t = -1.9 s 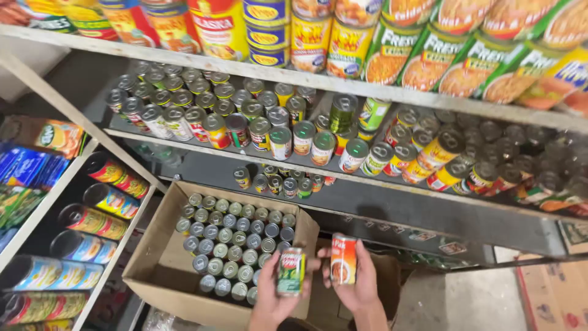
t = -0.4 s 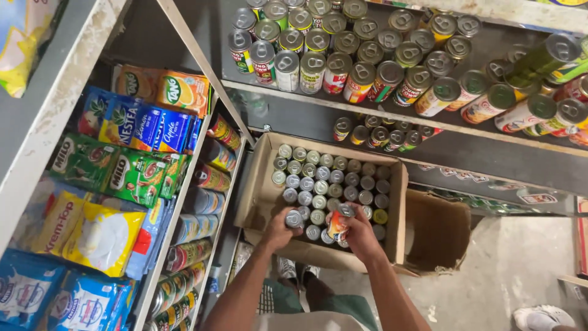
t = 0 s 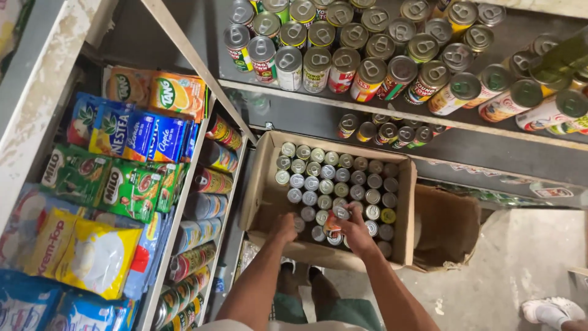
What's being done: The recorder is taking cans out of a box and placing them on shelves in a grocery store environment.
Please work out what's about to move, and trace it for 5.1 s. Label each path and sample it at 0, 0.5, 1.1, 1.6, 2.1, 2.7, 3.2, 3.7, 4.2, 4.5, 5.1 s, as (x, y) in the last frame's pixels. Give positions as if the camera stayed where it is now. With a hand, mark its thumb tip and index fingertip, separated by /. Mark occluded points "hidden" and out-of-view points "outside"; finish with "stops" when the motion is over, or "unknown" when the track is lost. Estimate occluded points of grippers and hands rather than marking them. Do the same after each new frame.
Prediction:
green-label sardine can: (298, 225) (305, 231) (307, 231) (308, 229) (310, 227) (310, 228) (311, 230) hidden hidden hidden (309, 227)
orange-red Uni-Pak can: (337, 219) (344, 221) (333, 223) (298, 214) (294, 206) stops
white-label can: hidden hidden hidden hidden hidden (325, 230) (331, 232) (358, 227) (342, 223) (318, 224) (325, 226)
left hand: (292, 234)/(296, 214) (313, 235)/(299, 222) (310, 226)/(298, 221) (307, 224)/(303, 209) (302, 213)/(291, 200) (305, 233)/(303, 228) (307, 233)/(305, 228) (323, 239)/(313, 232) (312, 241)/(314, 234) (292, 231)/(293, 229) (309, 230)/(296, 226)
right hand: (335, 218)/(341, 208) (345, 219)/(352, 211) (330, 227)/(339, 215) (299, 227)/(306, 208) (319, 235)/(335, 230) (322, 240)/(335, 234) (330, 242)/(342, 238) (370, 235)/(375, 236) (351, 231)/(357, 227) (322, 231)/(328, 229) (332, 229)/(336, 225)

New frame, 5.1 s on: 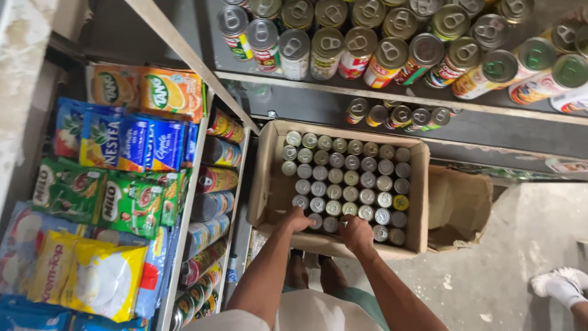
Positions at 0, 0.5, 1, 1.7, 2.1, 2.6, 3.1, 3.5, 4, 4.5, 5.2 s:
green and orange tuna can: hidden hidden (347, 226) (346, 208) (370, 217) (358, 233) (347, 231) (341, 226) (338, 226) (338, 223) (345, 226)
left hand: (314, 224)/(301, 219) (327, 229)/(308, 225) (328, 228)/(311, 226) (322, 225)/(324, 213) (325, 229)/(326, 225) (325, 230)/(327, 219) (330, 217)/(327, 203) (320, 200)/(318, 201) (323, 204)/(313, 204) (312, 223)/(299, 218) (322, 225)/(304, 221)
right hand: (340, 225)/(343, 220) (338, 225)/(341, 225) (338, 221)/(348, 208) (350, 211)/(362, 203) (389, 215)/(384, 220) (374, 232)/(376, 237) (352, 236)/(366, 232) (338, 236)/(352, 223) (337, 235)/(354, 233) (331, 226)/(356, 233) (337, 226)/(347, 221)

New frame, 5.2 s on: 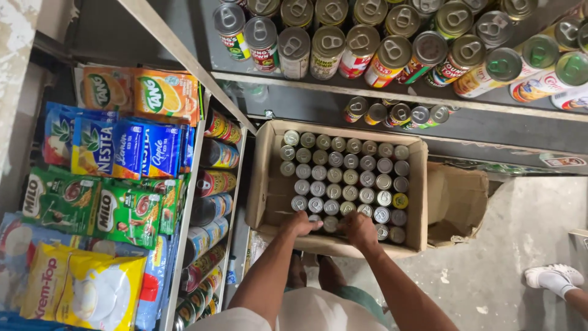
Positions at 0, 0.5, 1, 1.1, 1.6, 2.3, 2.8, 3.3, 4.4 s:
left hand: (322, 224)/(304, 220) (323, 226)/(310, 223) (309, 239)/(304, 240) (309, 240)/(306, 243) (293, 212)/(291, 211) (298, 191)/(301, 187) (290, 174)/(273, 166) (279, 161)/(280, 157) (290, 158)/(288, 158)
right hand: (338, 225)/(347, 220) (339, 228)/(354, 229) (339, 243)/(340, 241) (335, 245)/(332, 243) (305, 234)/(308, 232) (303, 253)/(296, 246) (308, 204)/(308, 206) (302, 203)/(310, 173) (305, 202)/(313, 173)

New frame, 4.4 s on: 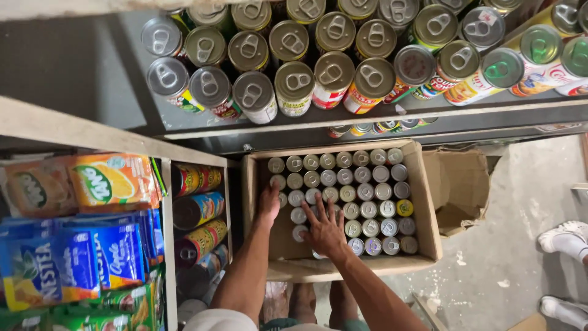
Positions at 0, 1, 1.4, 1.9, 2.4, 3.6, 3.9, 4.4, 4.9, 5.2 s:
left hand: (276, 182)/(275, 179) (267, 175)/(272, 164) (261, 167)/(267, 162) (297, 192)/(285, 170) (305, 202)/(287, 190) (410, 254)/(399, 240) (407, 253)/(396, 244) (457, 298)/(442, 268) (495, 330)/(474, 292) (452, 306)/(432, 275)
right hand: (301, 236)/(303, 201) (320, 231)/(330, 205) (320, 229)/(331, 204) (330, 214)/(324, 212) (351, 266)/(322, 258) (447, 234)/(447, 215) (435, 238)/(434, 216) (432, 247)/(429, 233) (470, 271)/(439, 270) (431, 242)/(422, 228)

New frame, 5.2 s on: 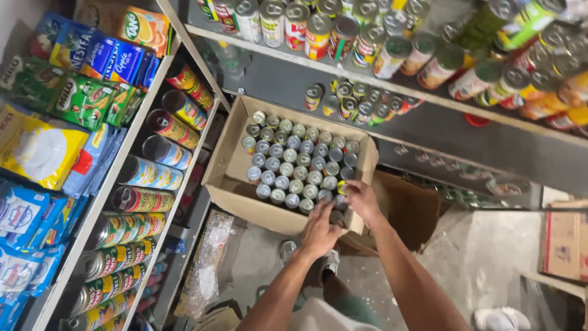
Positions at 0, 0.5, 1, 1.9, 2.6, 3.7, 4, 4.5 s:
red and yellow can: (347, 173) (349, 158) (341, 160) (341, 163) (338, 162) (339, 163) (339, 164) (335, 167)
left hand: (340, 225)/(332, 198) (323, 202)/(315, 188) (315, 199)/(309, 188) (333, 207)/(331, 181) (334, 207)/(332, 183) (331, 204)/(334, 182) (331, 205)/(333, 182) (330, 209)/(334, 185)
right hand: (346, 190)/(344, 183) (326, 171)/(340, 160) (337, 161)/(349, 148) (346, 161)/(349, 148) (338, 161)/(338, 145) (339, 166)/(345, 147) (338, 168)/(347, 150) (334, 177)/(335, 168)

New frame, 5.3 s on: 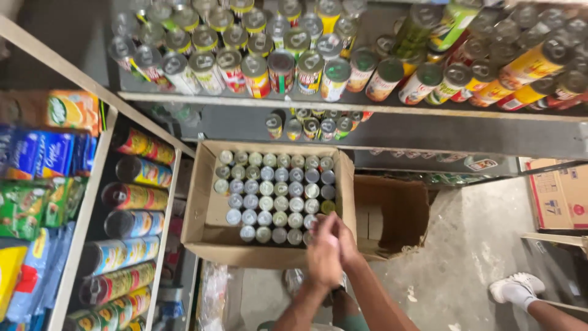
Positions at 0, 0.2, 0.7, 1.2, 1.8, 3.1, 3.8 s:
orange-red Uni-Pak squid can: hidden hidden hidden (357, 113) (357, 113) (389, 141) (396, 224)
orange-red Uni-Pak squid can: hidden hidden (370, 114) (370, 114) (370, 114) (390, 117) (490, 217)
left hand: (335, 236)/(331, 214) (369, 249)/(370, 216) (345, 215)/(340, 199) (386, 193)/(380, 183) (369, 148)/(371, 133) (386, 157)/(387, 137) (387, 204)/(414, 199)
right hand: (332, 211)/(318, 216) (364, 206)/(327, 204) (386, 211)/(366, 209) (413, 183)/(403, 180) (380, 150)/(388, 134) (384, 117)/(399, 105) (495, 193)/(454, 183)

